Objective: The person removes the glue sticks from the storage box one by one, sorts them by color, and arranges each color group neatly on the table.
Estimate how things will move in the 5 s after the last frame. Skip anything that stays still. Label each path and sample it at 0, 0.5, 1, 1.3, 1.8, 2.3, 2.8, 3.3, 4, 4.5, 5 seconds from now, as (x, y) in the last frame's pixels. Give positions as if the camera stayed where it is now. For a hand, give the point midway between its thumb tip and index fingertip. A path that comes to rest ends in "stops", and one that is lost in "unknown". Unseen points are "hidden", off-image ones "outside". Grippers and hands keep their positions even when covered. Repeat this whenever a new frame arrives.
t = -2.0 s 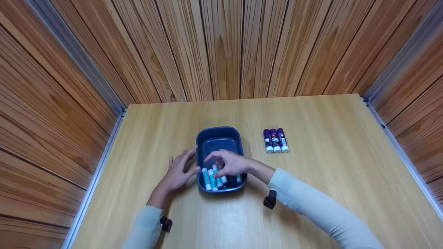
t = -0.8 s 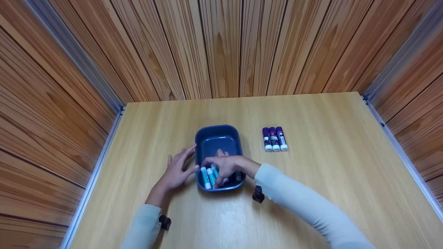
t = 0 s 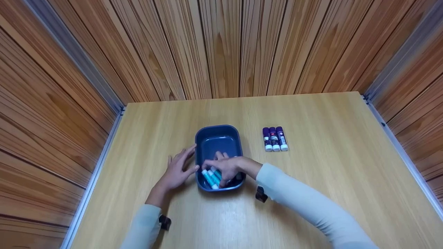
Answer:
teal glue stick with white cap: (209, 179) (207, 178) (205, 177) (206, 177) (208, 176) (208, 175) (209, 169) (215, 160) (233, 157) (252, 158) (265, 162)
right hand: (213, 179) (211, 178) (208, 176) (208, 174) (210, 176) (210, 174) (212, 169) (218, 160) (236, 156) (255, 159) (268, 162)

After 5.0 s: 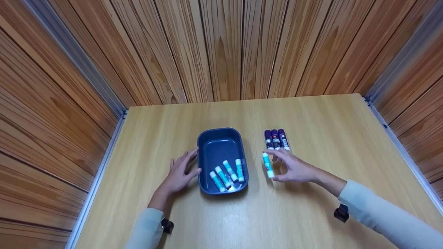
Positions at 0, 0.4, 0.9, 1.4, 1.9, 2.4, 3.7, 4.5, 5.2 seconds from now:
teal glue stick with white cap: (268, 165) (269, 169) (267, 171) (261, 172) stops
right hand: (270, 165) (271, 168) (271, 172) (270, 168) (262, 164) (243, 161) (214, 179) (218, 182) (220, 183)

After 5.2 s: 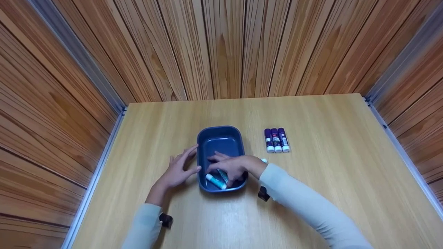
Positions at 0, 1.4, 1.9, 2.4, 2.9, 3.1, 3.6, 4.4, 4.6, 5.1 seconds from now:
teal glue stick with white cap: (216, 181) (215, 165) (220, 156) (234, 151) (254, 156) (261, 159) (271, 165) (272, 170) stops
right hand: (219, 181) (218, 165) (223, 156) (236, 150) (256, 156) (263, 158) (273, 164) (275, 170) stops

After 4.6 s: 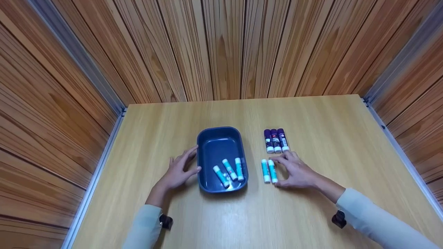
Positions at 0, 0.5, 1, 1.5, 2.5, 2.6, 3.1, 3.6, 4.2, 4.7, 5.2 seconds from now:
right hand: (274, 172) (273, 171) (272, 166) (257, 160) (222, 153) (221, 155) (215, 165) (215, 160) (216, 163) (211, 175) (209, 177)

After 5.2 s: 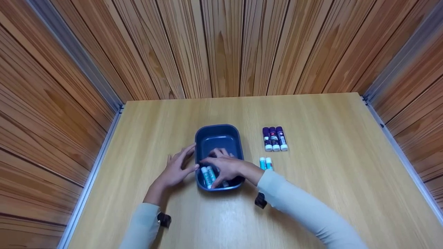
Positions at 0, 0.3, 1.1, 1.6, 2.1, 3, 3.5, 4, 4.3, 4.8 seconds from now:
teal glue stick with white cap: (212, 175) (212, 175) (212, 176) (213, 175) (213, 176) (208, 172) (215, 165) (228, 159) (239, 156) (258, 160)
right hand: (207, 175) (209, 177) (210, 177) (210, 178) (210, 177) (210, 172) (217, 165) (230, 159) (241, 157) (260, 161)

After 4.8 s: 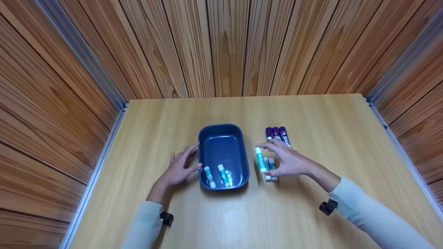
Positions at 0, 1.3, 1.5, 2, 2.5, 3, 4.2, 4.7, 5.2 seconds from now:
teal glue stick with white cap: (261, 160) (280, 168) (280, 169) (279, 168) stops
right hand: (263, 160) (282, 169) (282, 171) (280, 169) (277, 162) (265, 159) (223, 165) (216, 168) (212, 174)

